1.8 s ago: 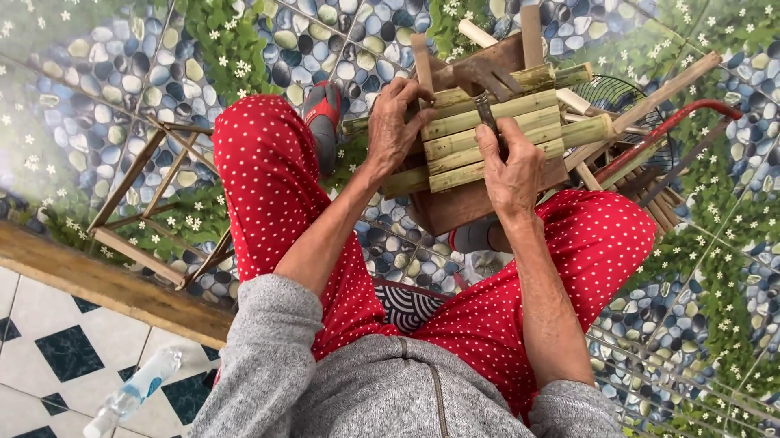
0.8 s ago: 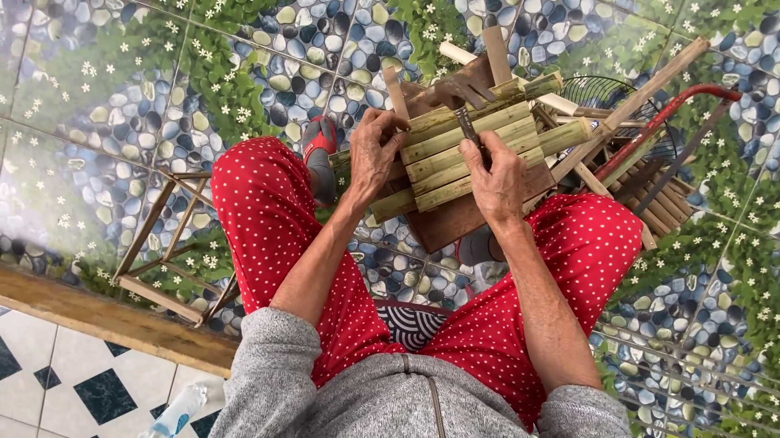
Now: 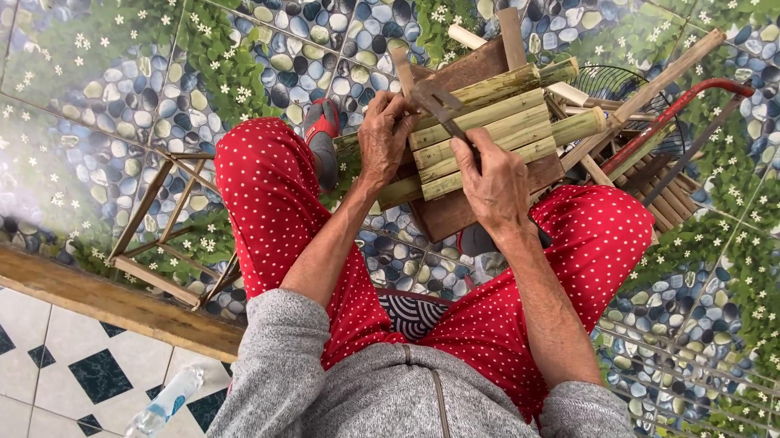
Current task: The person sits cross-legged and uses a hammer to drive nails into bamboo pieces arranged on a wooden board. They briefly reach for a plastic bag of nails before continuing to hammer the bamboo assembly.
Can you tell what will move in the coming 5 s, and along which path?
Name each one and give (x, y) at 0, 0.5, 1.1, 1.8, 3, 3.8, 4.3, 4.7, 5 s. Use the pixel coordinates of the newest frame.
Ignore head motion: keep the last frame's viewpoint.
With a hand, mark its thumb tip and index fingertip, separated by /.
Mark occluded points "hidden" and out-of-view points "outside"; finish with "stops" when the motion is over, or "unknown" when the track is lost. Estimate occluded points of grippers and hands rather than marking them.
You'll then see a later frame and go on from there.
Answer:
claw hammer with black handle: (464, 141) (470, 143) (468, 149) (470, 146) (448, 156) (444, 153) (450, 156) (494, 160) (495, 155)
slatted bamboo assembly: (483, 135) (479, 136) (478, 134) (478, 135) (466, 140) (463, 140) (464, 141) (474, 136) (482, 133)
left hand: (418, 110)/(413, 113) (419, 111)/(415, 113) (416, 112)/(411, 113) (417, 114)/(417, 110) (416, 120)/(407, 119) (414, 119)/(405, 120) (420, 115)/(410, 113) (409, 118)/(409, 104) (396, 102)/(394, 88)
right hand: (457, 144)/(462, 146) (463, 141)/(464, 150) (457, 147)/(464, 145) (454, 147)/(465, 142) (439, 154)/(438, 167) (436, 149)/(436, 167) (440, 152)/(443, 168) (491, 146)/(480, 161) (492, 142)/(477, 157)

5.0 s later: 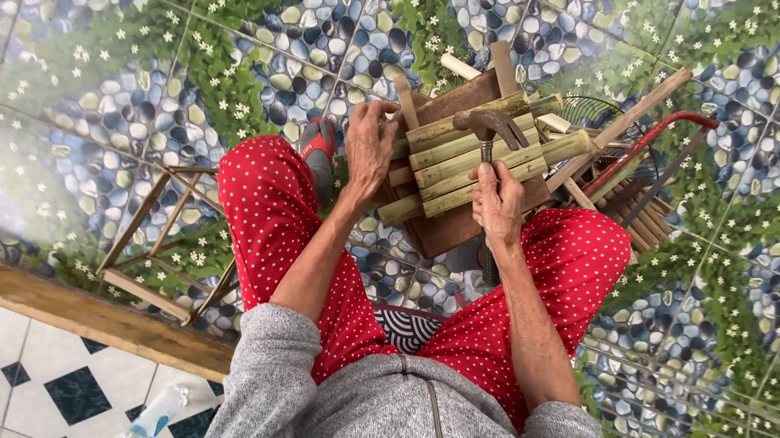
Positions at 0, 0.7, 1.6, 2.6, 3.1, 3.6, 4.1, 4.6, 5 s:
claw hammer with black handle: (487, 176) (524, 148) (576, 166) (564, 163) (559, 157) (573, 155) (547, 152) (495, 155) (491, 154)
left hand: (394, 124)/(393, 112) (403, 135)/(423, 113) (393, 142)/(389, 133) (388, 162)/(390, 140) (392, 164)/(390, 141) (401, 166)/(393, 142) (394, 165)/(390, 142) (388, 166)/(399, 133) (391, 166)/(397, 136)
right hand: (484, 164)/(471, 178) (523, 132)/(507, 145) (583, 146)/(578, 150) (569, 141)/(562, 148) (565, 137)/(557, 142) (573, 131)/(567, 135) (540, 130)/(533, 132) (480, 135)/(474, 132) (478, 132)/(470, 129)

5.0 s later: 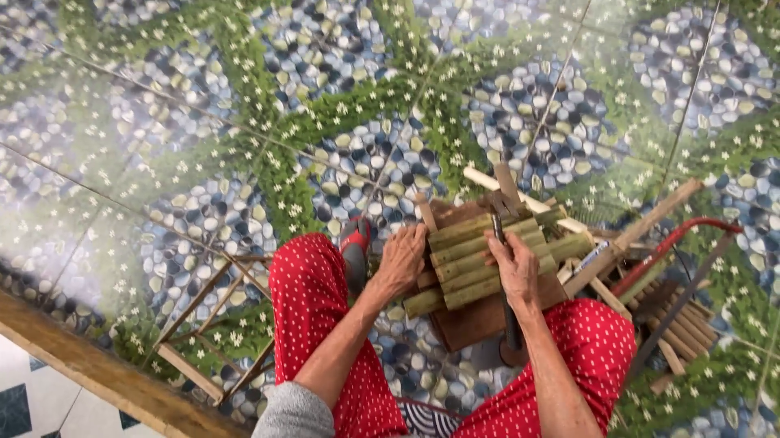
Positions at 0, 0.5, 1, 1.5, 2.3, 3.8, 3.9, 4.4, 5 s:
claw hammer with black handle: (503, 255) (504, 254) (514, 258) (538, 271) (527, 283) (537, 276) (532, 279) (492, 281) (482, 289)
left hand: (417, 262)/(423, 236) (419, 260)/(420, 238) (416, 263)/(415, 235) (420, 212)/(414, 189) (415, 211)/(411, 197) (429, 217)/(427, 203) (429, 218)/(427, 203) (433, 252)/(427, 233) (434, 247)/(430, 248)
right hand: (490, 237)/(484, 234) (493, 237)/(486, 237) (501, 241)/(495, 241) (533, 260)/(527, 255) (520, 270)/(517, 270) (533, 263)/(526, 266) (527, 263)/(516, 269) (481, 268)/(475, 277) (469, 275)/(464, 286)

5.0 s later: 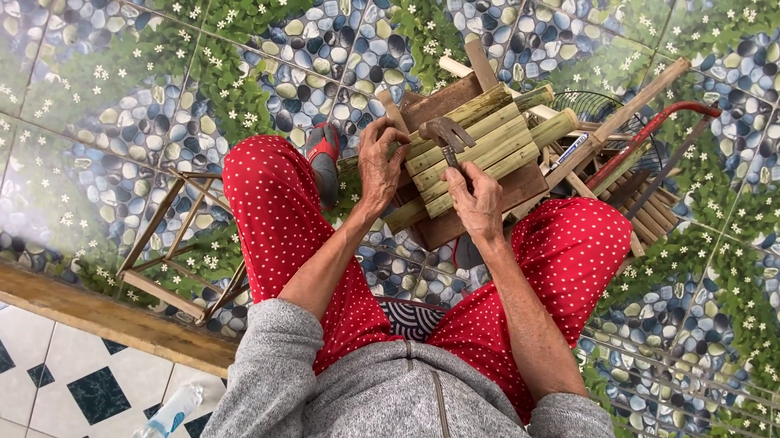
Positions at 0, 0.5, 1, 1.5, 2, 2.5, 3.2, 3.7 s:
claw hammer with black handle: (463, 181) (467, 181) (538, 179) (521, 188) (522, 180) (530, 152) (522, 157) (526, 159)
left hand: (410, 142)/(405, 143) (407, 142)/(403, 137) (390, 112)/(388, 93) (383, 144)/(375, 132) (383, 163)/(377, 150) (401, 197)/(394, 178) (428, 106)/(432, 94) (437, 123)/(440, 103)
right hand: (449, 167)/(443, 181) (455, 166)/(446, 180) (539, 160)/(536, 160) (524, 165)/(523, 165) (524, 157)/(524, 157) (536, 130)/(532, 130) (524, 137)/(521, 137) (525, 138)/(524, 137)

